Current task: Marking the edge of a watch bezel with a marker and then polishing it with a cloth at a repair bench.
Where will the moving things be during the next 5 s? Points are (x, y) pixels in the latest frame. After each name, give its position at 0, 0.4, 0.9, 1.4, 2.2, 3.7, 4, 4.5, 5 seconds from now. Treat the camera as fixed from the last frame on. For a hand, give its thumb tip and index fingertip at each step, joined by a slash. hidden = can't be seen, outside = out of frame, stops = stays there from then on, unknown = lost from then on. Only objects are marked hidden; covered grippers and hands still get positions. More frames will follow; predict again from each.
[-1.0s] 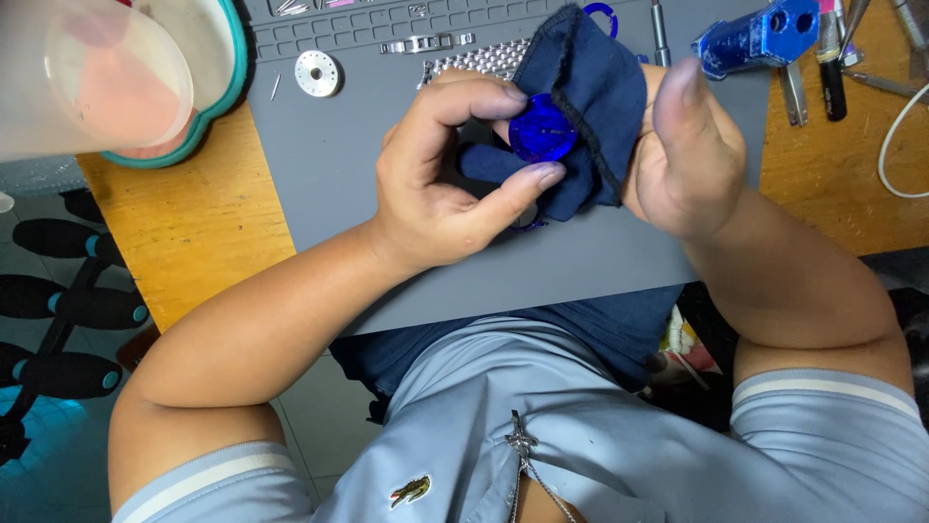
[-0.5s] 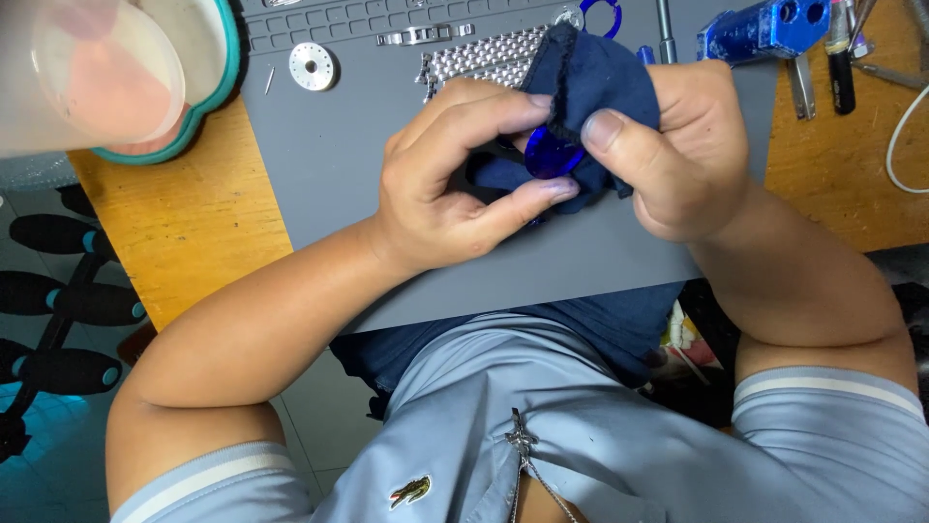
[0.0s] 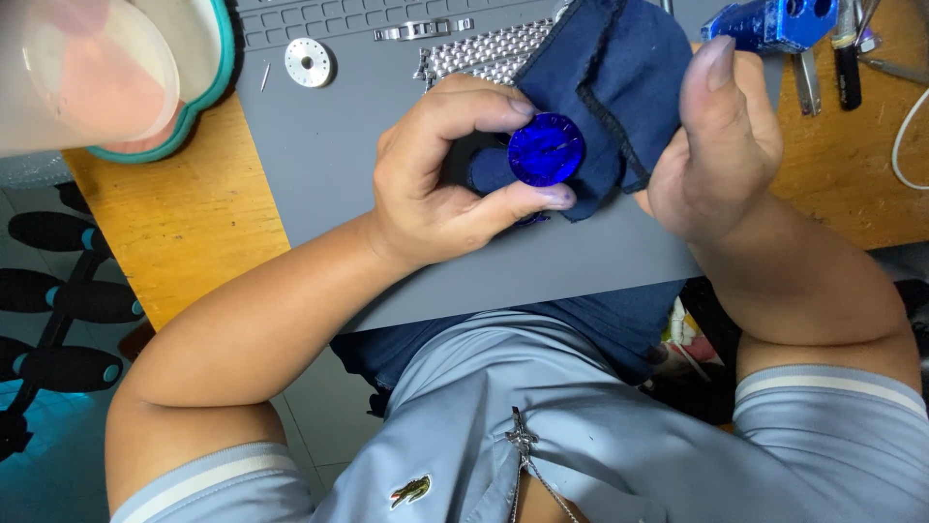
blue round watch dial: (546, 150) (532, 133) (501, 69) (480, 40) (480, 37) (515, 74) stops
navy polishing cloth: (610, 102) (677, 104) (585, 166) (577, 163) stops
grey pen-shaped precision screwdriver: (668, 7) (668, 7) (668, 7) (668, 7) (648, 106) (632, 145) (625, 145) (614, 155) (626, 145)
left hand: (567, 201)/(516, 116) (542, 174)/(507, 86) (521, 105)/(469, 50) (503, 72)/(446, 35) outside/(540, 21) (473, 31)/(560, 32) (474, 30)/(558, 36) (472, 33)/(559, 38) (477, 35)/(562, 43)
right hand: (713, 56)/(678, 8) (816, 34)/outside (583, 232)/(575, 194) (666, 109)/(688, 60) (626, 69)/(645, 34) (572, 129)/(580, 92) (566, 130)/(572, 87) (559, 142)/(556, 94) (569, 124)/(566, 94)

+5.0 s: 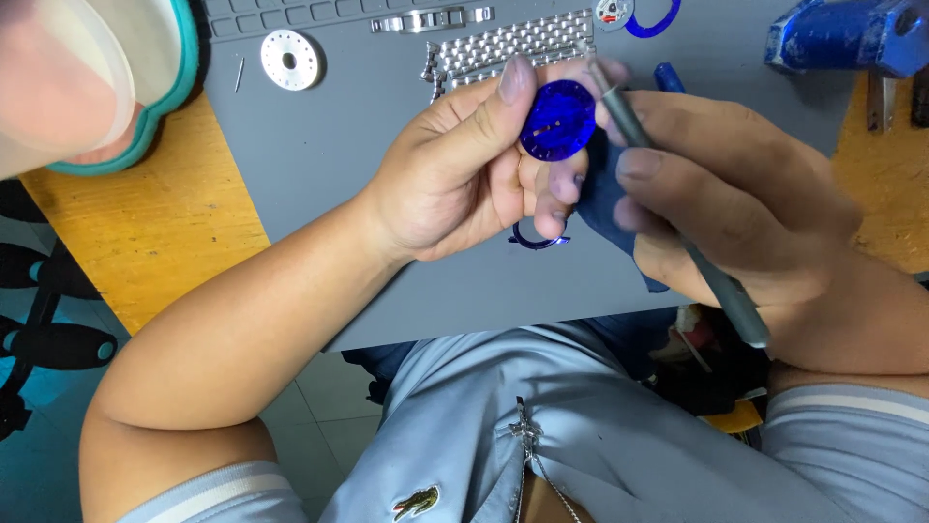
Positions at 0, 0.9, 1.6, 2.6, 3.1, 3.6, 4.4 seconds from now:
blue round watch dial: (557, 121) (556, 120) (561, 124) (558, 121) (555, 108) (575, 95) (583, 120)
grey pen-shaped precision screwdriver: (682, 215) (678, 239) (691, 244) (658, 232) (712, 235) (762, 227) (797, 220)
left hand: (510, 74)/(612, 76) (511, 72)/(614, 77) (519, 75)/(620, 79) (526, 86)/(621, 95) (511, 62)/(616, 60) (537, 115)/(614, 42) (534, 128)/(591, 68)
right hand: (615, 185)/(623, 172) (611, 222)/(617, 176) (618, 247)/(625, 186) (622, 188)/(620, 175) (648, 225)/(653, 167) (697, 219)/(713, 158) (726, 208)/(742, 155)

